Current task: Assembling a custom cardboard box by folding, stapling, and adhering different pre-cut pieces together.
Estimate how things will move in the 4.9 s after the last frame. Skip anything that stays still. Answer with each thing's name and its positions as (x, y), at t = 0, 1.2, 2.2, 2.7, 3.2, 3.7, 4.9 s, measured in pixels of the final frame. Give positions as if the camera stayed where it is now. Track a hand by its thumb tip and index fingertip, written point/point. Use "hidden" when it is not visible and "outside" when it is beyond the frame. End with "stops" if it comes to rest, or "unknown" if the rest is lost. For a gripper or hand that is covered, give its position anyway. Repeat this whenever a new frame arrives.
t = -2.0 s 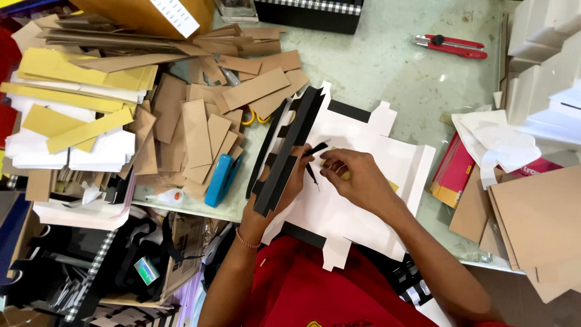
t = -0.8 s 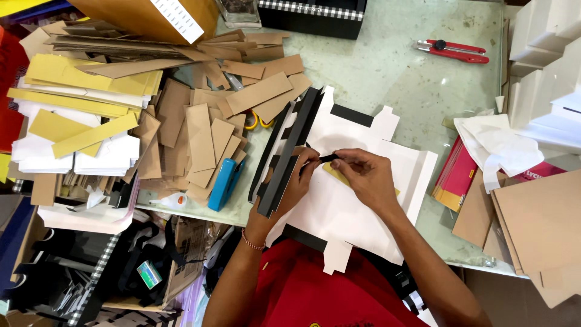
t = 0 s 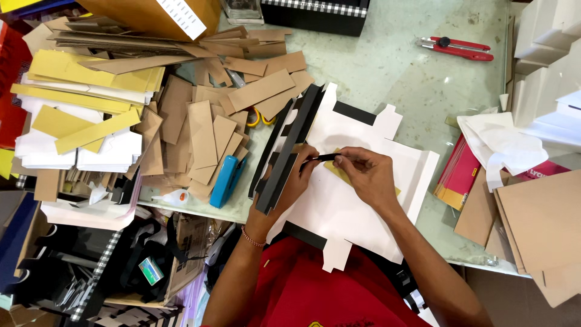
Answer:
yellow cardboard strip: (345, 174) (345, 174) (355, 168) (356, 163) (349, 163) (339, 164) (333, 167)
left hand: (317, 159)/(316, 159) (313, 159)/(321, 157) (306, 153)/(316, 149) (307, 155)/(316, 155) (308, 159)/(314, 156) (313, 163)/(317, 158) (310, 165)/(319, 160)
right hand: (335, 158)/(335, 152) (339, 158)/(336, 153) (358, 182)/(358, 160) (362, 174)/(359, 169) (349, 172)/(346, 167) (347, 172)/(344, 168) (336, 175)/(335, 167)

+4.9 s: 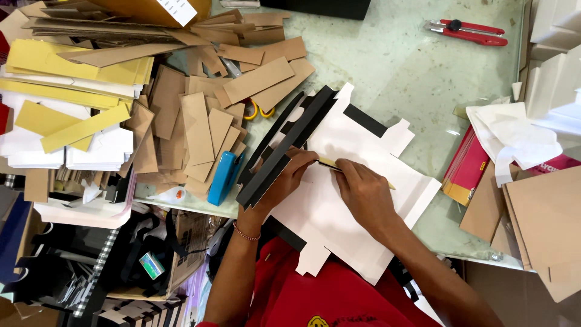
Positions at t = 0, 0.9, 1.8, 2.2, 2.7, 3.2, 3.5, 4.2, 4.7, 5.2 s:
white and black cardboard box blank: (327, 181) (326, 182) (325, 182) (324, 183) (326, 182) (327, 182) (327, 181) (327, 183) (324, 196) (330, 193)
black ribbon: (327, 164) (324, 162) (326, 162) (325, 162) (323, 160) (314, 161) (314, 160) (323, 160) hidden hidden
left hand: (312, 162)/(320, 158) (318, 156)/(299, 147) (321, 151)/(291, 143) (319, 153)/(297, 145) (317, 161)/(309, 151) (309, 156)/(310, 142) (306, 151)/(308, 142) (310, 149)/(305, 150) (306, 183)/(299, 180) (225, 207)/(202, 195)

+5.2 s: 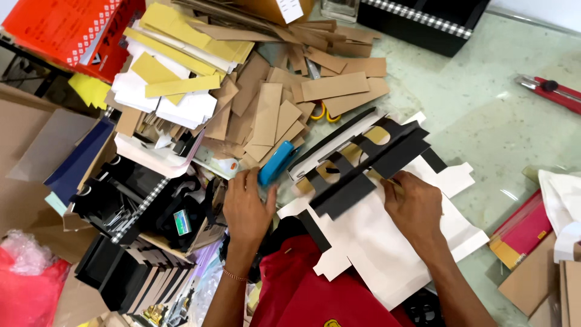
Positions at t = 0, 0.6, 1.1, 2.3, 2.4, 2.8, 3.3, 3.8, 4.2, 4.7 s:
blue stapler: (276, 163) (246, 232) (345, 178) (364, 172) (364, 170) (368, 169) stops
left hand: (273, 185)/(257, 168) (239, 218)/(256, 198) (372, 168)/(369, 172) (353, 173)/(366, 169) (353, 170)/(368, 168) (353, 169)/(372, 161) (351, 170)/(371, 166) (352, 171)/(370, 163) stops

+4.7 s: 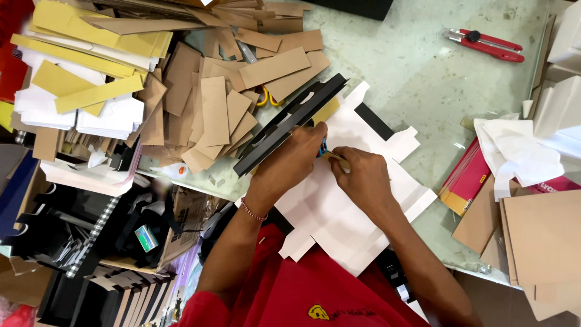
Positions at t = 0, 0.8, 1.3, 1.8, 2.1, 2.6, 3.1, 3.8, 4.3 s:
white and black cardboard box blank: (329, 176) (327, 176) (326, 176) (327, 178) (325, 178) (314, 164) (305, 167) (298, 171) (301, 178)
yellow cardboard strip: (337, 158) (337, 159) (327, 157) (323, 161) (313, 162) (305, 174) (301, 180) (362, 215) (361, 215)
blue stapler: (322, 148) (322, 148) (296, 137) (302, 148) (289, 158) (275, 176) (268, 184) (260, 190) (261, 209)
black ribbon: hidden hidden hidden hidden hidden (285, 141) (280, 146) (273, 142) (276, 156)
left hand: (297, 154)/(313, 147) (300, 156)/(314, 146) (316, 120)/(308, 129) (299, 136)/(302, 138) (280, 168)/(290, 155) (257, 200)/(272, 173) (259, 206)/(272, 177) (269, 196)/(285, 176) (253, 246)/(275, 195)
right hand: (335, 161)/(333, 154) (335, 160)/(333, 153) (331, 160)/(330, 158) (330, 164)/(325, 165) (320, 170)/(315, 168) (313, 182)/(308, 180) (310, 189)/(302, 184) (292, 195)/(295, 181) (297, 207)/(296, 196)

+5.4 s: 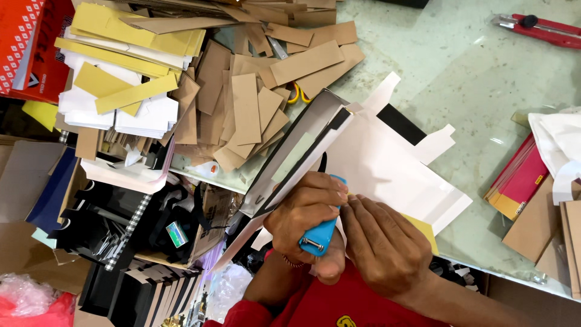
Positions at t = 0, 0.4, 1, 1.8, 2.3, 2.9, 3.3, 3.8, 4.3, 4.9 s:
white and black cardboard box blank: (350, 183) (350, 182) (358, 183) (358, 181) (374, 177) (370, 178) stops
yellow cardboard strip: (421, 231) (421, 236) (424, 232) (346, 193) (359, 178) (357, 186) (352, 185) (352, 178) (360, 168) (356, 169)
blue stapler: (322, 227) (320, 219) (328, 226) (321, 216) (326, 213) (327, 193) (328, 189) (328, 167) (336, 157) (334, 155)
black ribbon: (323, 163) (320, 154) (327, 164) (329, 152) (341, 159) (341, 148) (339, 148) hidden hidden hidden
left hand: (322, 280)/(335, 213) (337, 257)/(340, 198) (330, 295)/(340, 211) (322, 268)/(335, 196) (364, 236)/(318, 192) (333, 218)/(332, 178) (333, 211)/(341, 171) (307, 186)/(337, 162) (319, 157)/(341, 144) (310, 157)/(339, 145)
right hand: (343, 225)/(342, 206) (336, 219)/(339, 202) (347, 224)/(347, 209) (353, 207)/(348, 198) (366, 186)/(363, 184) (360, 189)/(360, 189) (355, 189)/(357, 187) (357, 182)/(356, 185) (362, 168)/(363, 171) (362, 170)/(359, 173)

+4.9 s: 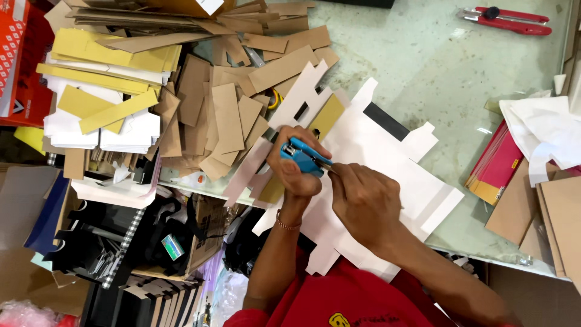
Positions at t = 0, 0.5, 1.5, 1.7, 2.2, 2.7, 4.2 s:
white and black cardboard box blank: (341, 176) (345, 175) (351, 169) (351, 168) (349, 175) stops
yellow cardboard strip: (330, 168) (336, 163) (342, 156) (340, 156) stops
blue stapler: (304, 156) (311, 149) (317, 141) (315, 140) (317, 143) (304, 139) (320, 146)
left hand: (280, 160)/(311, 146) (299, 147)/(322, 135) (308, 128)/(326, 128) (301, 130)/(322, 129) (295, 129)/(324, 140) (272, 137)/(306, 124) (307, 138)/(327, 138)
right hand: (335, 169)/(333, 171) (339, 163)/(340, 164) (344, 154)/(342, 156) (343, 155)/(341, 157) (339, 161)/(340, 162) (354, 165)/(354, 160) (348, 163)/(347, 162)

